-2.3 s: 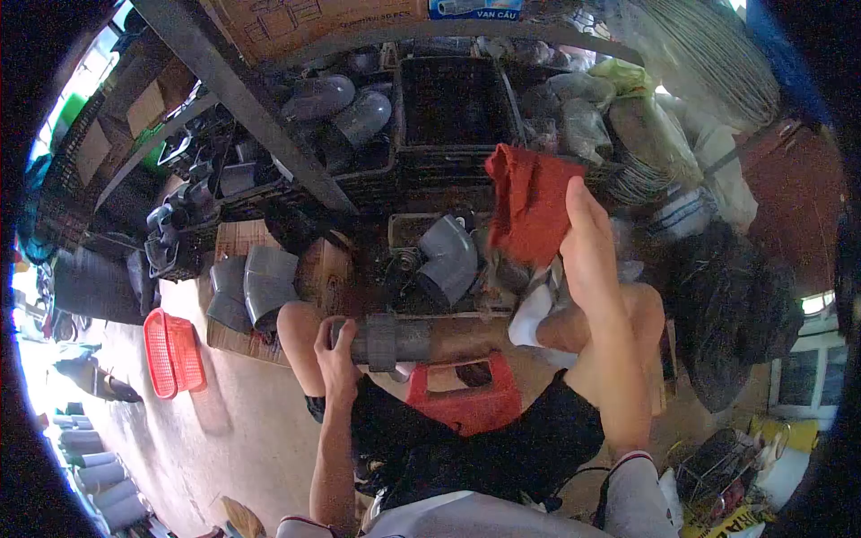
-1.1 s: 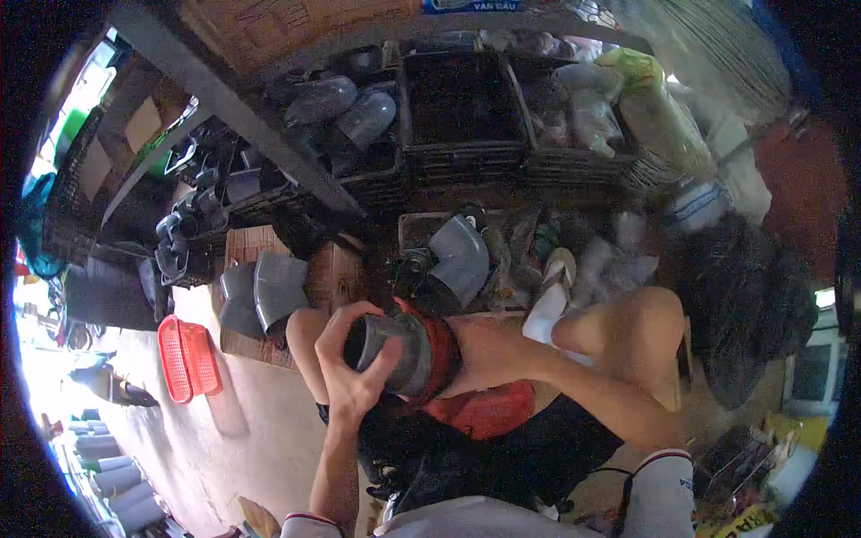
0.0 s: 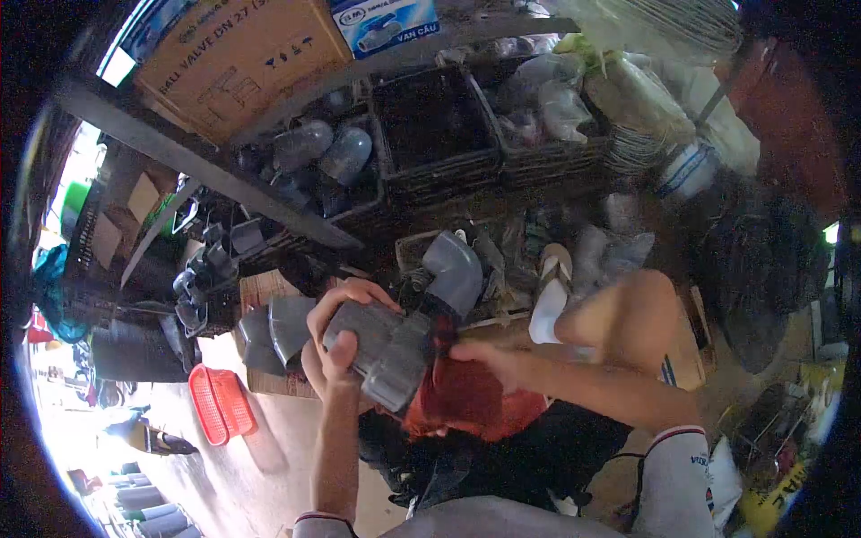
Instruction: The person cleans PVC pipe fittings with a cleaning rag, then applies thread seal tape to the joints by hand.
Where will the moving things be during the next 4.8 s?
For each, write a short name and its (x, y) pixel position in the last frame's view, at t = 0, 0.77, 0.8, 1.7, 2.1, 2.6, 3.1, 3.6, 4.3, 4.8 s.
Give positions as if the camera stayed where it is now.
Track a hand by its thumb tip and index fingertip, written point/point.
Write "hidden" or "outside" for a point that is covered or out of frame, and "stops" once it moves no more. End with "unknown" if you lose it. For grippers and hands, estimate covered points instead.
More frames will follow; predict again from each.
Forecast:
red cleaning rag: (455, 393) (437, 381) (436, 379) (442, 320) (443, 356) (448, 322) (489, 270) (448, 303) (415, 330) (482, 231)
gray PVC union half with ring nut: (402, 362) (395, 349) (395, 348) (426, 311) (424, 331) (439, 349) (450, 363) (423, 340) (443, 335) (459, 331)
gray PVC union half with threaded end: (358, 332) (367, 317) (368, 315) (386, 308) (391, 325) (413, 264) (417, 303) (393, 288) (377, 277) (450, 269)
left hand: (348, 348)/(370, 291) (324, 307)/(359, 272) (323, 307)/(358, 271) (384, 296)/(373, 277) (394, 350)/(406, 291) (402, 293)/(366, 252) (394, 344)/(382, 295) (373, 318)/(386, 287) (373, 308)/(367, 282) (439, 309)/(403, 260)
right hand: (439, 376)/(404, 369) (442, 375)/(414, 366) (439, 367)/(411, 367) (424, 369)/(428, 293) (433, 393)/(412, 306) (436, 298)/(441, 265) (476, 250)/(480, 242) (437, 346)/(438, 291) (429, 368)/(399, 318) (486, 246)/(450, 257)

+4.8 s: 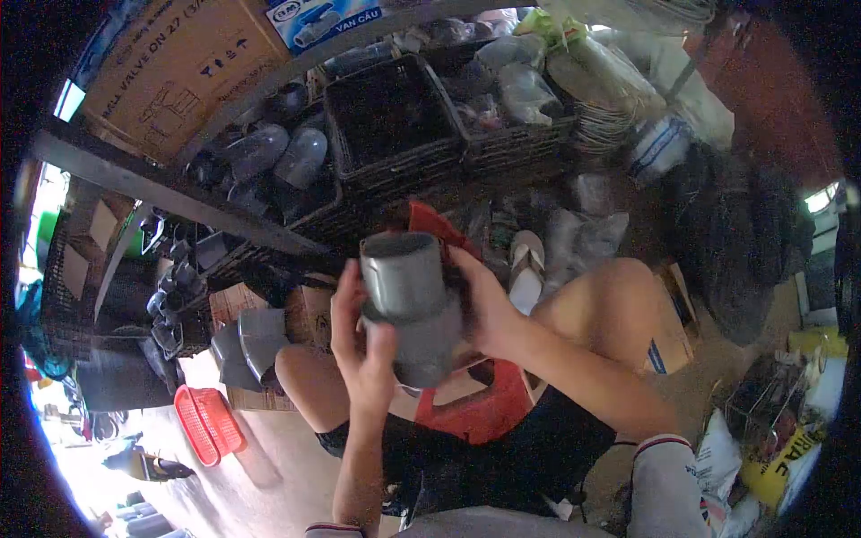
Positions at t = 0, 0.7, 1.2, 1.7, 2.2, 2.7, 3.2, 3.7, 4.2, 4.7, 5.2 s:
red cleaning rag: (436, 229) (416, 255) (472, 194) (380, 286) (424, 244) (380, 308) (406, 277) (418, 284) (434, 286) (377, 334) (384, 309)
gray PVC union half with ring nut: (418, 342) (398, 354) (387, 352) (400, 365) (409, 351) (387, 357) (400, 362) (399, 369) (356, 353) (346, 371) (339, 368)
gray PVC union half with threaded end: (402, 274) (374, 296) (348, 306) (359, 316) (376, 286) (339, 286) (374, 305) (399, 322) (388, 313) (389, 370) (379, 365)
left hand: (392, 321)/(353, 268) (367, 342)/(344, 293) (331, 348)/(348, 311) (369, 358)/(340, 317) (343, 333)/(346, 298) (343, 324)/(345, 290) (366, 341)/(369, 294) (383, 373)/(346, 288) (315, 349)/(333, 323) (337, 352)/(338, 346) (329, 360)/(317, 344)
right hand: (442, 245)/(404, 259) (419, 252)/(390, 270) (462, 195)/(455, 210) (396, 285)/(374, 264) (427, 271)/(415, 257) (395, 329)/(384, 279) (405, 315)/(396, 267) (414, 301)/(417, 278) (436, 283)/(433, 258) (395, 351)/(377, 297) (393, 328)/(382, 294)

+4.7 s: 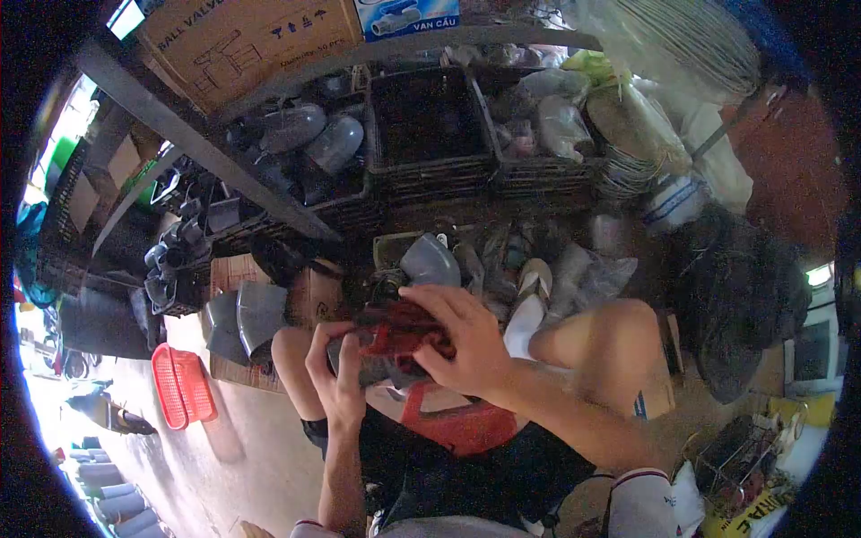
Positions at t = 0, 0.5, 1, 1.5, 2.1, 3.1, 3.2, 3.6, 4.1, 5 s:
red cleaning rag: (401, 330) (408, 307) (425, 303) (449, 297) (419, 312) (484, 272) (478, 273) (416, 340) (424, 354) (427, 411)
gray PVC union half with ring nut: (361, 360) (358, 357) (343, 342) (354, 323) (378, 358) (353, 361) (360, 362) (358, 355) (334, 348) (347, 366)
gray PVC union half with threaded end: (404, 367) (399, 360) (406, 370) (413, 350) (399, 351) (388, 347) (394, 347) (386, 350) (375, 354) (402, 383)
left hand: (356, 340)/(356, 334) (350, 346)/(338, 329) (317, 313)/(336, 299) (312, 284)/(349, 280) (349, 336)/(379, 317) (317, 345)/(341, 325) (332, 342)/(360, 324) (349, 348)/(372, 335) (297, 326)/(314, 316) (313, 325)/(336, 329)
right hand: (414, 349)/(408, 293) (414, 327)/(408, 292) (427, 310)/(401, 331) (443, 298)/(411, 319) (419, 350)/(417, 280) (485, 286)/(493, 243) (472, 305)/(470, 265) (416, 400)/(408, 323) (416, 402)/(405, 347) (440, 413)/(423, 408)

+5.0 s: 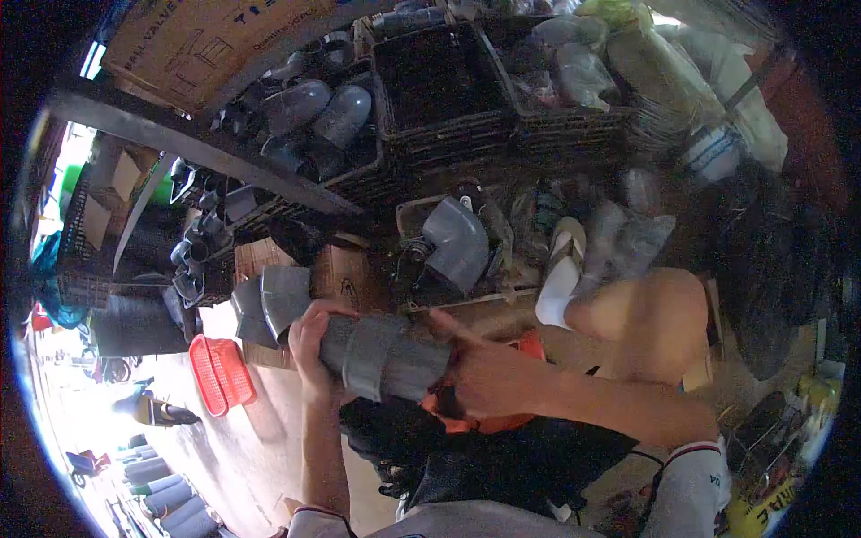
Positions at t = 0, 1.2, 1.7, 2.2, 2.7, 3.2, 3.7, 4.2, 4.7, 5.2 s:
red cleaning rag: (447, 395) (436, 380) (453, 365) (457, 377) (503, 279) (530, 208) (540, 220) (425, 252) (436, 230) (436, 230)
gray PVC union half with ring nut: (358, 352) (347, 341) (357, 342) (359, 343) (364, 300) (336, 293) (295, 300) (318, 282) (404, 280) (429, 284)
gray PVC union half with threaded end: (417, 369) (401, 357) (418, 353) (417, 348) (412, 292) (322, 314) (270, 313) (334, 261) (440, 280) (461, 286)
left hand: (318, 314)/(345, 314) (298, 328)/(329, 306) (318, 325)/(337, 309) (335, 327)/(341, 314) (346, 288)/(346, 278) (324, 291)/(332, 277) (286, 296)/(289, 280) (299, 276)/(309, 261) (383, 259)/(389, 260) (411, 260)/(412, 259)
right hand: (461, 397)/(443, 392) (445, 415)/(429, 404) (455, 395)/(436, 387) (459, 392)/(429, 378) (492, 334)/(472, 287) (512, 244)/(507, 197) (527, 217)/(531, 187) (366, 252)/(370, 209) (447, 307)/(444, 247) (453, 319)/(466, 264)

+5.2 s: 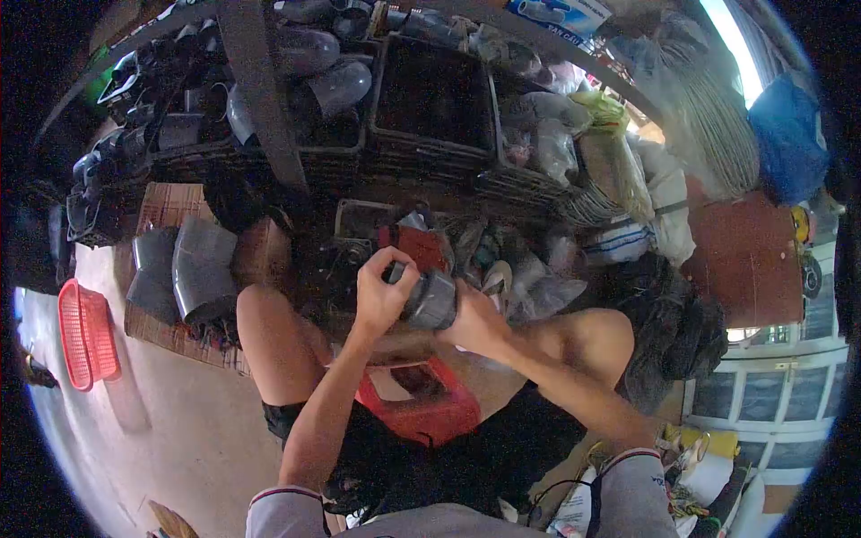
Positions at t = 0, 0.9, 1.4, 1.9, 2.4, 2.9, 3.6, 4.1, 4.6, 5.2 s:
gray PVC union half with threaded end: (452, 304) (463, 293) (456, 302) (457, 301) (467, 291) (471, 300) (474, 297) (469, 290) (470, 292) (470, 298)
left hand: (411, 267)/(407, 266) (394, 261)/(396, 260) (402, 261)/(418, 265) (400, 261)/(417, 265) (387, 252)/(403, 253) (383, 256)/(404, 254) (390, 259)/(410, 256) (384, 257)/(410, 253) (386, 261)/(413, 255) (394, 260)/(417, 256)
right hand: (433, 334)/(451, 284) (460, 293)/(442, 301) (462, 334)/(449, 277) (472, 328)/(447, 318) (470, 323)/(485, 268) (474, 337)/(487, 249) (477, 322)/(489, 265) (471, 328)/(488, 256) stops

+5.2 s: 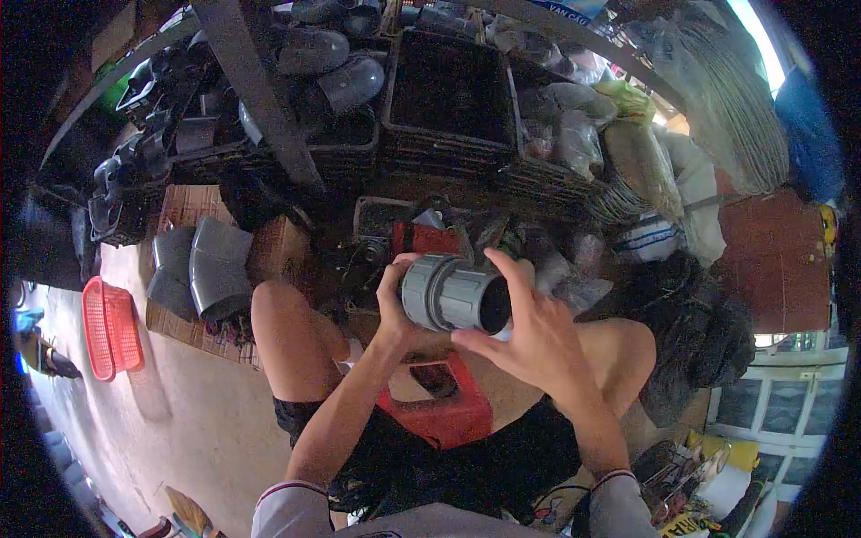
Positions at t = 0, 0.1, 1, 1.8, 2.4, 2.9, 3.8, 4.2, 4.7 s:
gray PVC union half with ring nut: (425, 292) (427, 293) (421, 290) (419, 288) (420, 284) (419, 282) (416, 284) (419, 277) (406, 281)
gray PVC union half with threaded end: (475, 301) (476, 304) (470, 298) (470, 295) (475, 289) (476, 279) (467, 287) (535, 274) (581, 254)
left hand: (399, 261)/(423, 256) (403, 264)/(425, 257) (399, 260)/(436, 256) (399, 257)/(442, 250) (394, 257)/(424, 247) (394, 257)/(430, 246) (391, 253)/(435, 245) (387, 259)/(414, 244) (379, 262)/(405, 254)
right hand: (471, 340)/(491, 256) (474, 343)/(483, 258) (471, 338)/(497, 255) (479, 336)/(502, 253) (483, 330)/(517, 237) (481, 346)/(508, 252) (454, 326)/(477, 250) (586, 275)/(560, 225) (612, 246)/(569, 235)

